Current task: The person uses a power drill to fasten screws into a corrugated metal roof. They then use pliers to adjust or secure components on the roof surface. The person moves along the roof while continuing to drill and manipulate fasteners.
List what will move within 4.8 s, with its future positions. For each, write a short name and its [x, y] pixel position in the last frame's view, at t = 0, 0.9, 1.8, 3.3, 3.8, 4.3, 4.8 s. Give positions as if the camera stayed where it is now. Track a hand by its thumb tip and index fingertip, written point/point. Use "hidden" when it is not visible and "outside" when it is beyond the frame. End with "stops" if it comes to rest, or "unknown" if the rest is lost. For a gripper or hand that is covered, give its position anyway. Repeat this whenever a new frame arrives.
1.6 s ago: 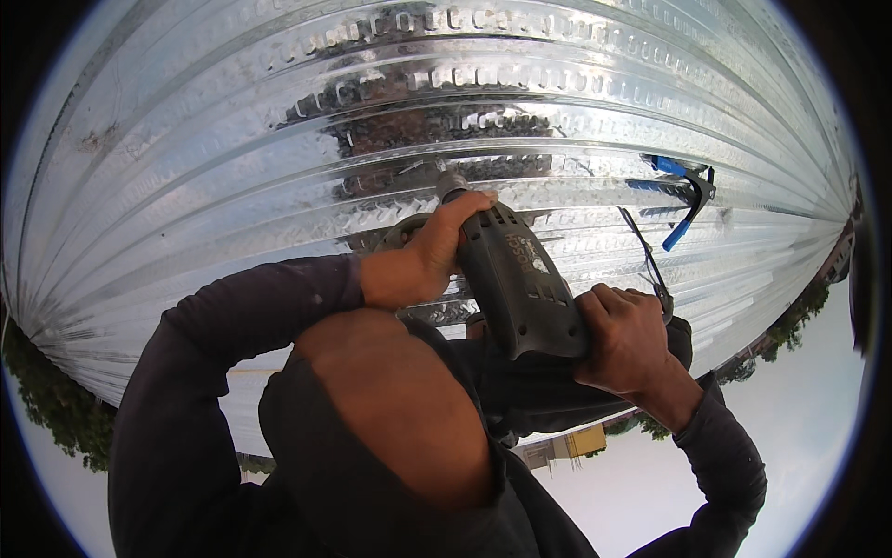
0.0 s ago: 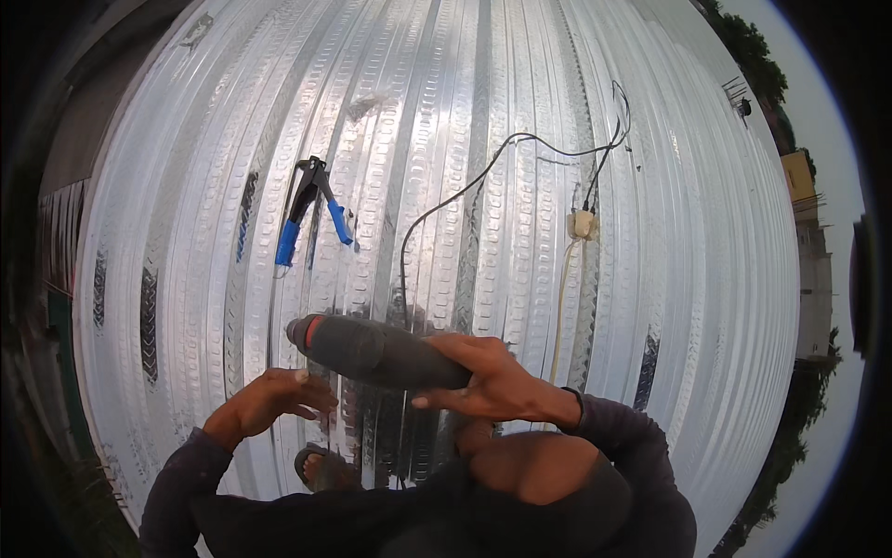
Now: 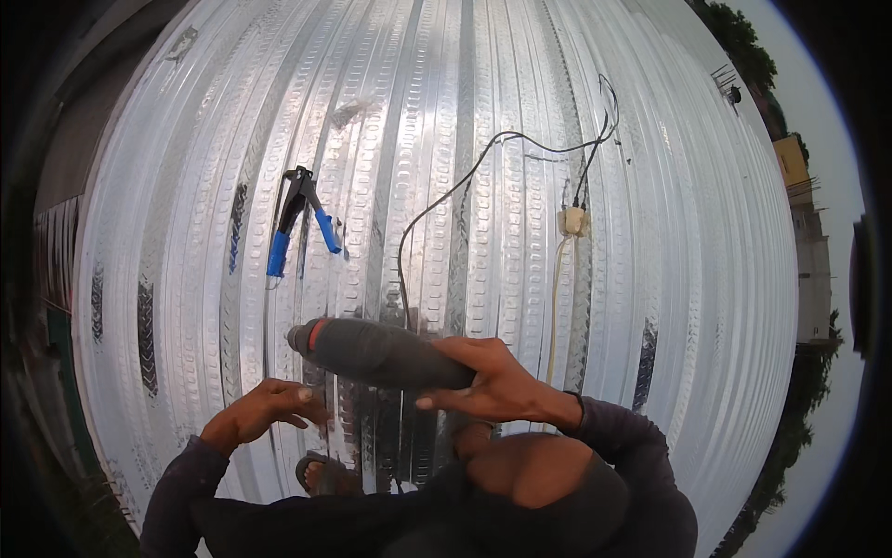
dark corded power drill: [379, 354] [579, 245] [566, 237] [284, 411] [281, 412] [289, 414] [308, 421]
small silver rivet: hidden hidden [396, 184] [270, 411] [284, 408] [288, 413] [294, 418]
left hand: [310, 392]/[323, 403] [341, 213]/[341, 213] [391, 178]/[397, 189] [260, 433]/[264, 421] [268, 426]/[272, 415] [267, 427]/[271, 418] [278, 432]/[282, 422]
right hand: [425, 403]/[419, 347] [617, 298]/[606, 299] [613, 300]/[602, 298] [324, 459]/[329, 412] [314, 455]/[328, 413] [325, 453]/[327, 406] [337, 464]/[294, 421]

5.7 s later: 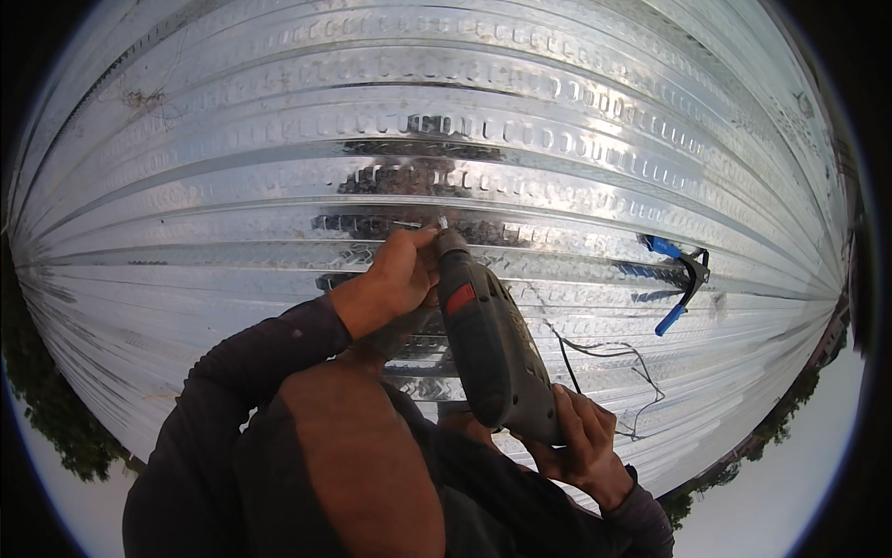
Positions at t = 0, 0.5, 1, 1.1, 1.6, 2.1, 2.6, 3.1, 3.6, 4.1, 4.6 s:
dark corded power drill: [495, 349] [488, 346] [485, 347] [481, 350] [460, 347] [464, 333] [468, 323] [468, 314] [477, 303] [448, 286] [468, 299]
left hand: [432, 231]/[449, 235] [424, 230]/[441, 235] [426, 230]/[442, 234] [420, 227]/[437, 236] [466, 268]/[475, 311] [463, 245]/[482, 290] [462, 231]/[491, 278] [455, 225]/[486, 275] [459, 216]/[490, 266] [431, 205]/[480, 248] [452, 220]/[488, 257]
right hand: [526, 437]/[555, 384] [527, 435]/[549, 380] [531, 439]/[547, 382] [528, 434]/[543, 374] [506, 421]/[523, 403] [516, 404]/[538, 388] [538, 377]/[550, 367] [541, 374]/[552, 363] [554, 352]/[563, 345] [523, 310]/[530, 278] [541, 321]/[521, 295]

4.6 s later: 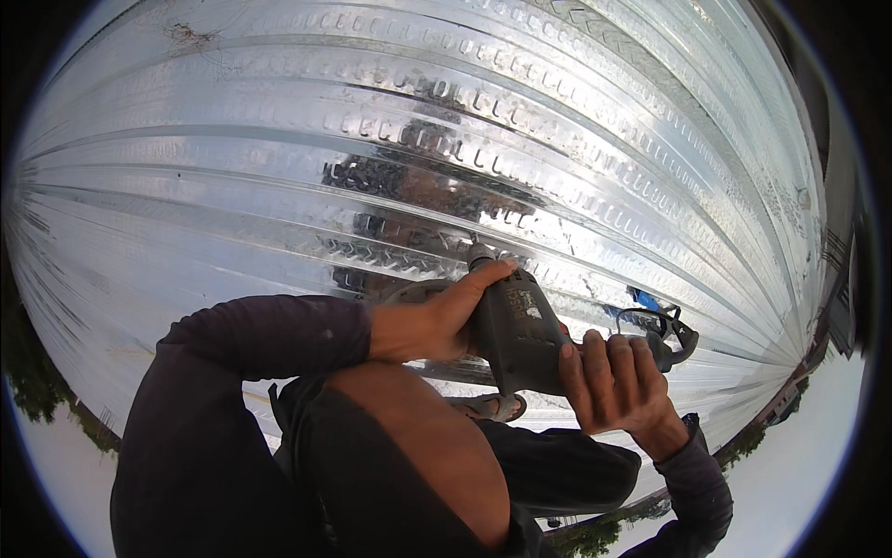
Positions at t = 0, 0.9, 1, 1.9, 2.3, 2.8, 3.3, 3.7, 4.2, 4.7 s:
dark corded power drill: [520, 331] [521, 337] [523, 335] [546, 340] [501, 355] [541, 354] [532, 365] [522, 362] [523, 359] [534, 360]
left hand: [512, 261]/[530, 296] [512, 264]/[527, 299] [513, 266]/[525, 300] [536, 283]/[528, 326] [509, 295]/[492, 326] [541, 302]/[514, 344] [489, 382]/[540, 326] [482, 367]/[530, 320] [480, 343]/[526, 313] [540, 305]/[510, 343]
right hand: [579, 359]/[573, 340] [577, 373]/[552, 320] [581, 371]/[556, 319] [592, 398]/[589, 336] [517, 432]/[546, 364] [531, 419]/[568, 377] [532, 437]/[575, 390] [525, 431]/[567, 383] [527, 426]/[567, 378] [536, 421]/[574, 375]

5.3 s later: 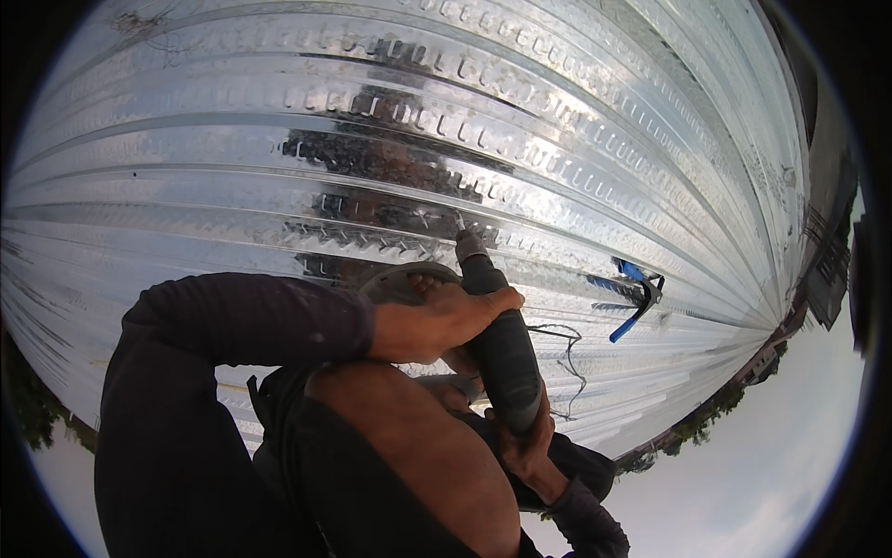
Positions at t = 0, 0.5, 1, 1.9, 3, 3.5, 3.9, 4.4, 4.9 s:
dark corded power drill: [503, 349] [510, 349] [526, 344] [632, 329] [564, 322] [564, 326] stops
small silver rivet: [424, 220] [424, 220] [424, 220] [425, 221] [404, 205] [432, 210] [445, 212] [440, 208] [443, 214]
left hand: [513, 308]/[473, 312] [511, 318]/[481, 317] [530, 298]/[500, 322] [426, 224]/[406, 221] [410, 210]/[390, 215] [423, 218]/[419, 200] [440, 209]/[431, 197] [432, 202]/[429, 194] [429, 206]/[433, 192]
right hand: [496, 417]/[537, 372] [504, 412]/[540, 366] [531, 402]/[567, 358] [640, 382]/[617, 357] [542, 359]/[539, 338] [540, 347]/[529, 336] [539, 348]/[530, 336] [536, 347]/[526, 337] [535, 355]/[540, 348]

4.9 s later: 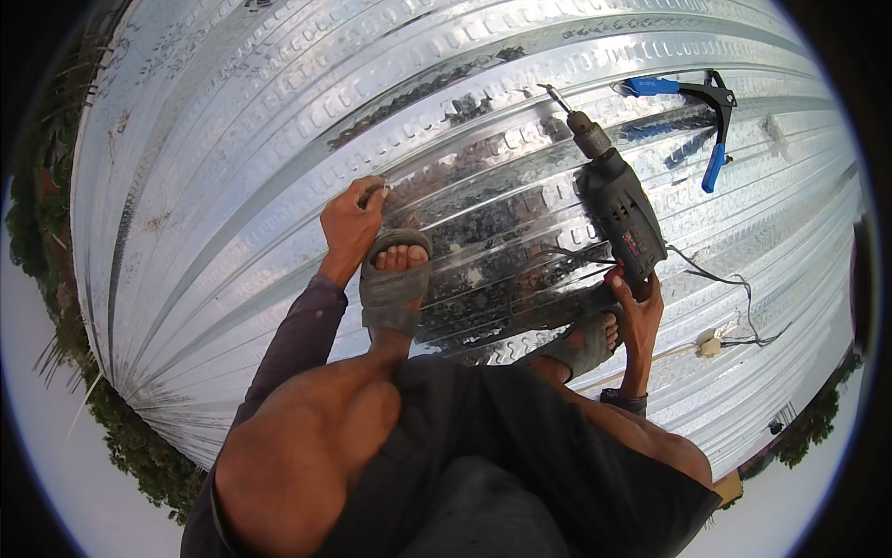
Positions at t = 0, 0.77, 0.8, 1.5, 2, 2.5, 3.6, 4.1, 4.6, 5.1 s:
blue-handled rivet pliers: [711, 105] [727, 120] [730, 120] [658, 394] [532, 349] [408, 300] [379, 255] [409, 234] [409, 232] [402, 230]
left hand: [377, 192]/[374, 180] [367, 195]/[368, 191] [366, 194]/[367, 190] [616, 291]/[613, 295] [536, 262]/[539, 274] [385, 242]/[419, 247] [395, 176]/[417, 191] [408, 172]/[421, 178] [411, 173]/[424, 177] [400, 178]/[416, 187]
right hand: [624, 274]/[641, 263] [719, 146]/[720, 148] [728, 147]/[729, 151] [624, 449]/[608, 438] [533, 418]/[519, 417] [454, 386]/[445, 383] [408, 281]/[409, 297] [403, 263]/[405, 270] [403, 263]/[404, 267] [400, 257]/[401, 261]

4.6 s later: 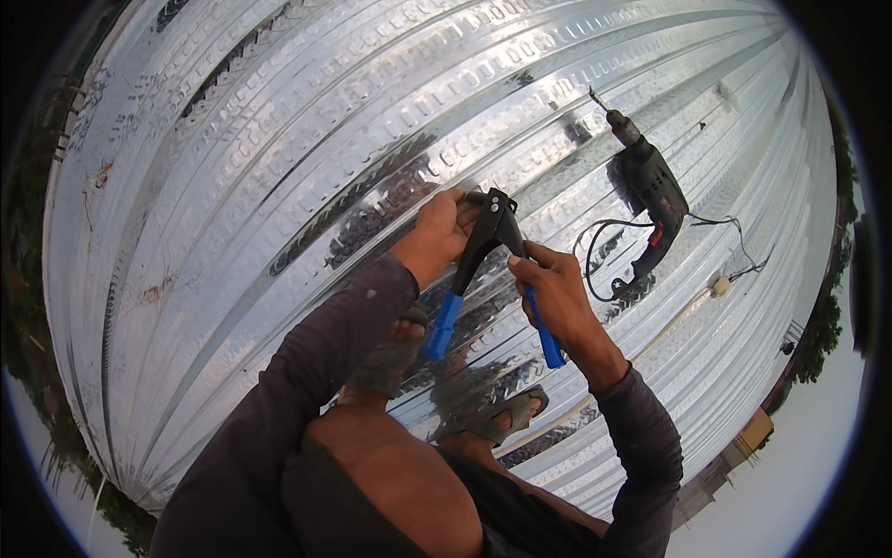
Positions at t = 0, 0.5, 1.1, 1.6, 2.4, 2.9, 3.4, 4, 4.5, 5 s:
blue-handled rivet pliers: [493, 239] [488, 237] [455, 242] [454, 242] [450, 239] [461, 236] [449, 232] [439, 224] [439, 224] [440, 239]
left hand: [460, 190]/[474, 192] [456, 195]/[471, 202] [429, 248]/[446, 273] [423, 255]/[444, 273] [421, 258]/[441, 272] [435, 261]/[445, 282] [433, 317]/[438, 276] [411, 303]/[428, 274] [410, 305]/[424, 278] [423, 310]/[428, 260]
right hand: [513, 262]/[507, 269] [505, 258]/[499, 266] [440, 253]/[464, 254] [425, 242]/[447, 247] [414, 241]/[442, 241] [452, 243]/[466, 262] [419, 246]/[433, 248] [389, 235]/[436, 222] [395, 239]/[440, 221] [394, 261]/[425, 239]

